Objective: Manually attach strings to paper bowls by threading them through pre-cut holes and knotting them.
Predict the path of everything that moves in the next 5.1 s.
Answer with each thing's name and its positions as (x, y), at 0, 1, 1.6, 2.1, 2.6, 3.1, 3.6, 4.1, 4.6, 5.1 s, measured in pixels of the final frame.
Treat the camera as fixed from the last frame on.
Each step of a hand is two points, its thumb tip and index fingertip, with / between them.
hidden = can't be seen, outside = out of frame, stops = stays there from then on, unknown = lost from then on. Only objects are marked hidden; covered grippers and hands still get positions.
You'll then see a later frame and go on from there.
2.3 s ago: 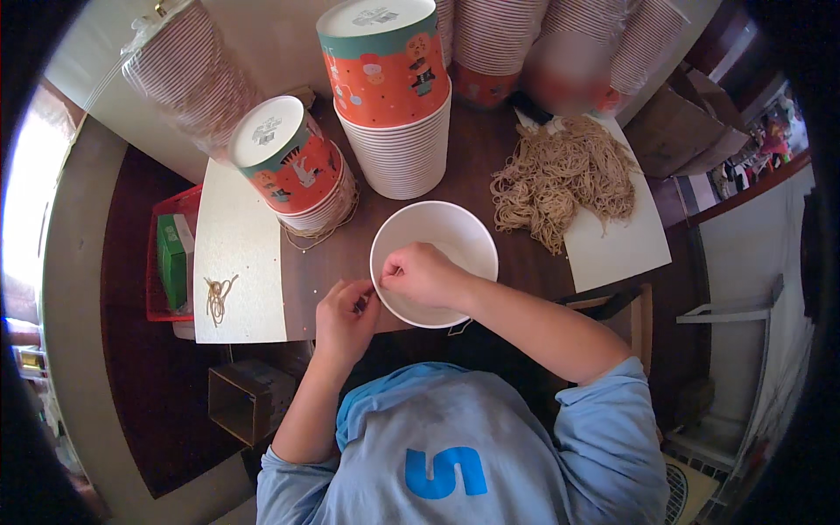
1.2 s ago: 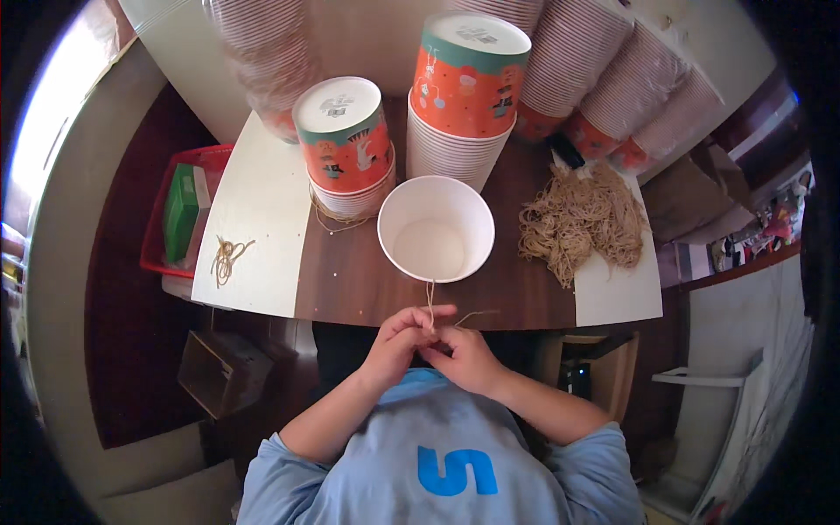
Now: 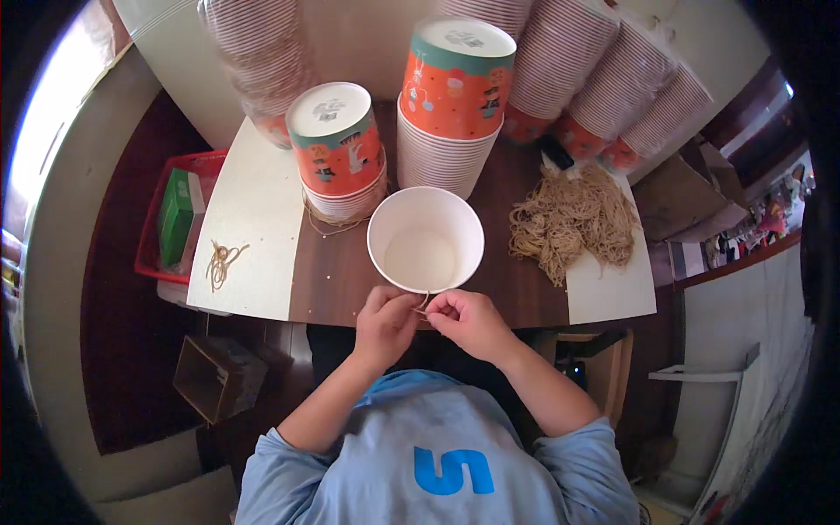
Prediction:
orange printed paper bowl: (425, 240) (380, 241) (377, 240) (375, 239) (375, 240) (370, 240) (371, 239) (374, 238) (381, 240) (382, 240)
tan twine string: (424, 306) (401, 299) (399, 298) (396, 299) (394, 301) (400, 301) (396, 297) (400, 292) (404, 299) (407, 302)
left hand: (416, 313)/(418, 297) (401, 305)/(402, 309) (406, 315)/(394, 302) (392, 312)/(390, 305) (386, 310)/(386, 305) (386, 303)/(386, 301) (387, 305)/(386, 299) (402, 304)/(401, 295) (390, 300)/(394, 300) (394, 310)/(401, 315)
right hand: (431, 316)/(431, 314) (409, 298)/(401, 296) (410, 297)/(401, 297) (410, 290)/(398, 292) (403, 290)/(391, 290) (409, 290)/(407, 287) (403, 294)/(396, 297) (405, 297)/(404, 299) (418, 286)/(421, 287) (426, 282)/(432, 279)

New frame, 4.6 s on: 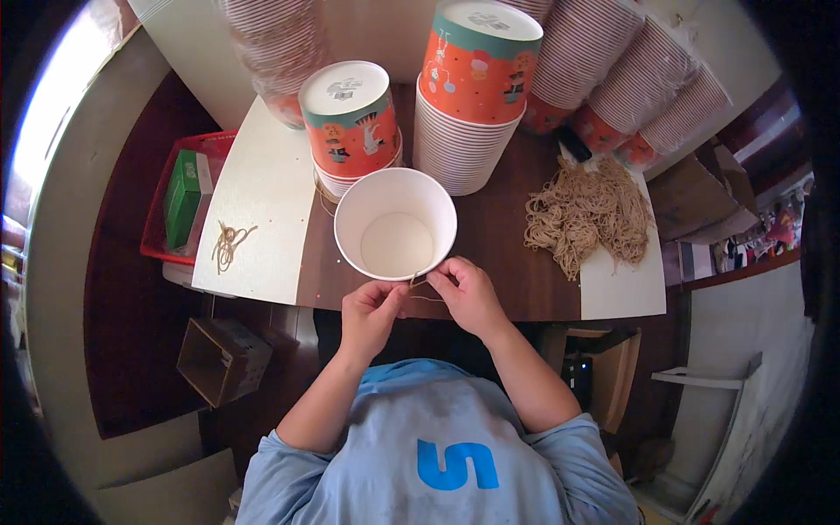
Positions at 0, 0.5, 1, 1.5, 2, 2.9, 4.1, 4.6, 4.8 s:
orange printed paper bowl: (395, 224) (397, 225) (398, 232) (453, 254) (479, 233) (479, 233) (443, 266) (441, 296) (438, 306)
tan twine string: (416, 286) (420, 290) (425, 320) (402, 296) (516, 264) (493, 264) (477, 287) (476, 324) (479, 334)
left hand: (402, 288)/(406, 287) (406, 298)/(412, 303) (417, 346)/(420, 345) (301, 314)/(304, 316) (416, 248)/(443, 283) (421, 316)/(429, 319) (393, 248)/(407, 228) (404, 254)/(412, 241) (405, 259)/(409, 253)
right hand: (431, 273)/(434, 275) (440, 270)/(446, 267) (425, 293)/(422, 285) (513, 284)/(511, 279) (411, 298)/(408, 251) (425, 332)/(414, 283) (492, 248)/(493, 247) (495, 282)/(500, 280) (495, 290)/(501, 289)

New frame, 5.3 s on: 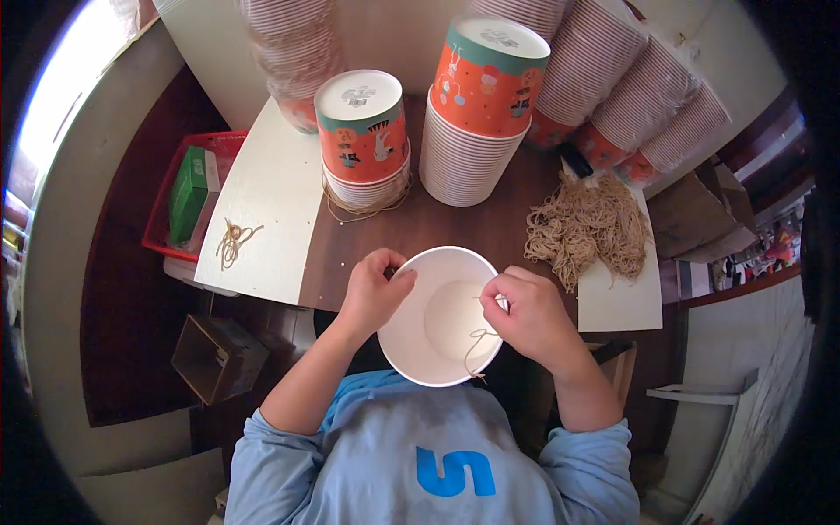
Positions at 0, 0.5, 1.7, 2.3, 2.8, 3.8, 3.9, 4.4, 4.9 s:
orange printed paper bowl: (440, 316) (459, 281) (468, 273) (473, 273) (476, 257) (472, 243) (474, 243) (469, 258) (459, 264)
tan twine string: (476, 341) (481, 250) (505, 273) (509, 272) (498, 236) (494, 233) (492, 228) (471, 250) (464, 259)
left hand: (412, 274)/(406, 270) (407, 288)/(402, 272) (403, 292)/(399, 283) (410, 293)/(406, 282) (426, 301)/(424, 297) (422, 299)/(431, 293) (432, 307)/(438, 298) (417, 307)/(417, 307) (405, 314)/(403, 309)
right hand: (488, 299)/(492, 298) (468, 252)/(471, 246) (420, 277)/(421, 275) (420, 277)/(419, 277) (435, 292)/(436, 291) (454, 299)/(451, 288) (440, 296)/(438, 286) (449, 307)/(445, 295) (427, 329)/(430, 325)

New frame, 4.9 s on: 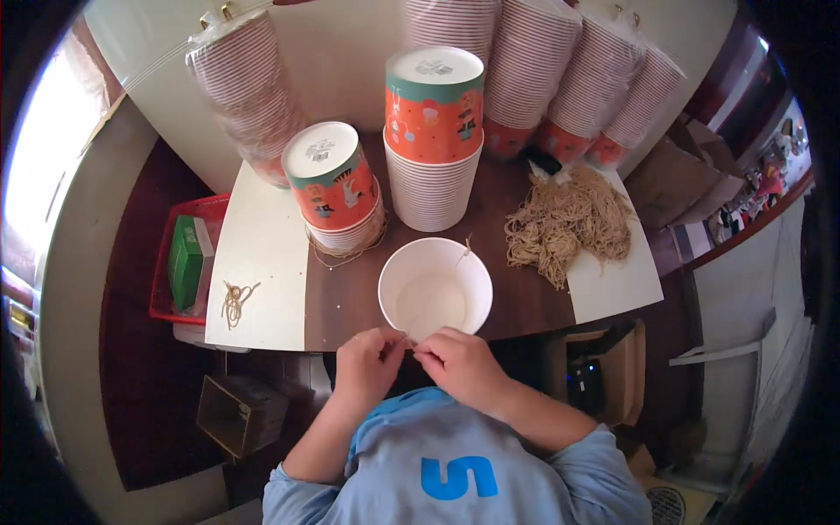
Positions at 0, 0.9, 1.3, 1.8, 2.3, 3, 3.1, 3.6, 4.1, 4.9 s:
orange printed paper bowl: (434, 290) (379, 282) stops
tan twine string: (444, 282) (380, 295) (380, 291) (384, 291) (385, 294) (380, 294) (380, 294) (379, 292) stops
right hand: (422, 353)/(424, 349) (402, 335)/(397, 335) (408, 326)/(397, 327) (409, 328)/(401, 331) (413, 326)/(402, 329) (416, 327)/(415, 318) (422, 327)/(420, 317) (415, 340)/(415, 335) (417, 343)/(414, 336) (423, 332)/(423, 328)

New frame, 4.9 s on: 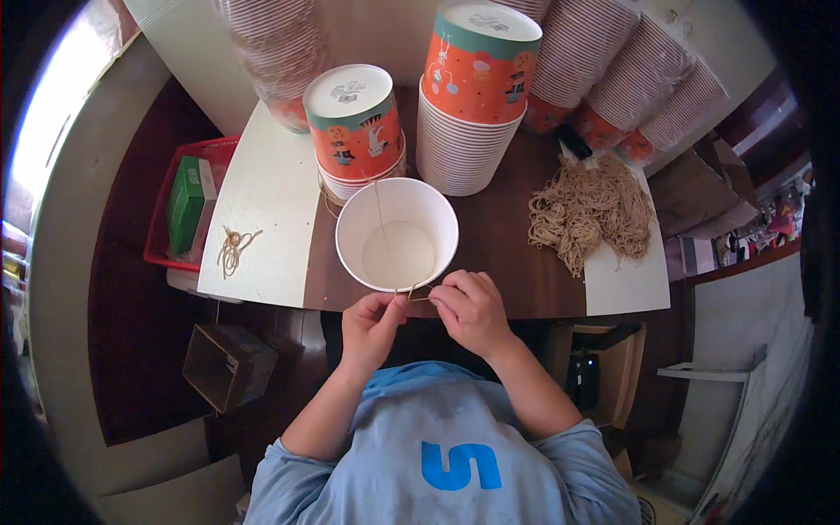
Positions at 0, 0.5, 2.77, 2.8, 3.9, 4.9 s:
orange printed paper bowl: (396, 235) (398, 237) (356, 121) stops
tan twine string: (387, 249) (385, 258) (354, 213) stops
orange printed paper bowl: (480, 62) (480, 62) (480, 62) (480, 62) (644, 52) (439, 265)
left hand: (402, 298)/(405, 301) (401, 305)/(395, 306) (355, 145)/(316, 109) (353, 150)/(318, 115) (398, 273)/(393, 255) (395, 265)/(390, 237)
right hand: (436, 301)/(438, 297) (436, 301)/(437, 290) (386, 159)/(400, 123) (390, 162)/(401, 131) (713, 118)/(714, 108) (561, 221)/(565, 217)

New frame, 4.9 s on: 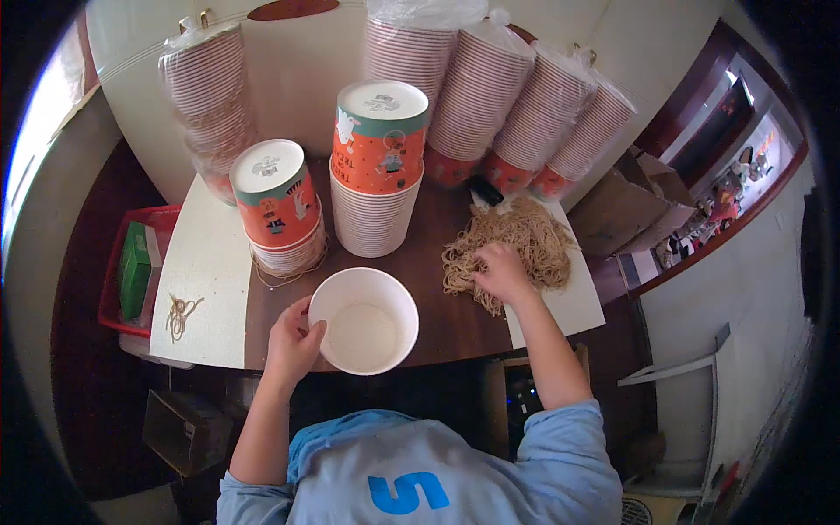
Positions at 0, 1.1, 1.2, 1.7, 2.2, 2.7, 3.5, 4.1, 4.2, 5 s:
orange printed paper bowl: (362, 320) (357, 316) (357, 316) (357, 316) (357, 316) (357, 316) (361, 319) (356, 337) (358, 337) (365, 355)
tan twine string: (478, 272) (459, 250) (462, 278) (397, 330) (364, 343) (371, 366) (398, 283) (396, 318) (400, 318) (415, 337)
left hand: (320, 323)/(315, 299) (448, 304)/(458, 282) (421, 322)/(437, 322) (377, 348)/(389, 360) (351, 336)/(369, 353) (364, 373)/(368, 370) (328, 345)/(309, 314) (310, 340)/(319, 313) stops
right hand: (477, 266)/(480, 262) (478, 235)/(476, 233) (495, 233)/(494, 231) (408, 345)/(392, 280) (374, 346)/(367, 338) (379, 365)/(375, 359) (393, 288)/(395, 283) (402, 316)/(407, 314) (406, 318)/(410, 317) (421, 335)/(424, 333)

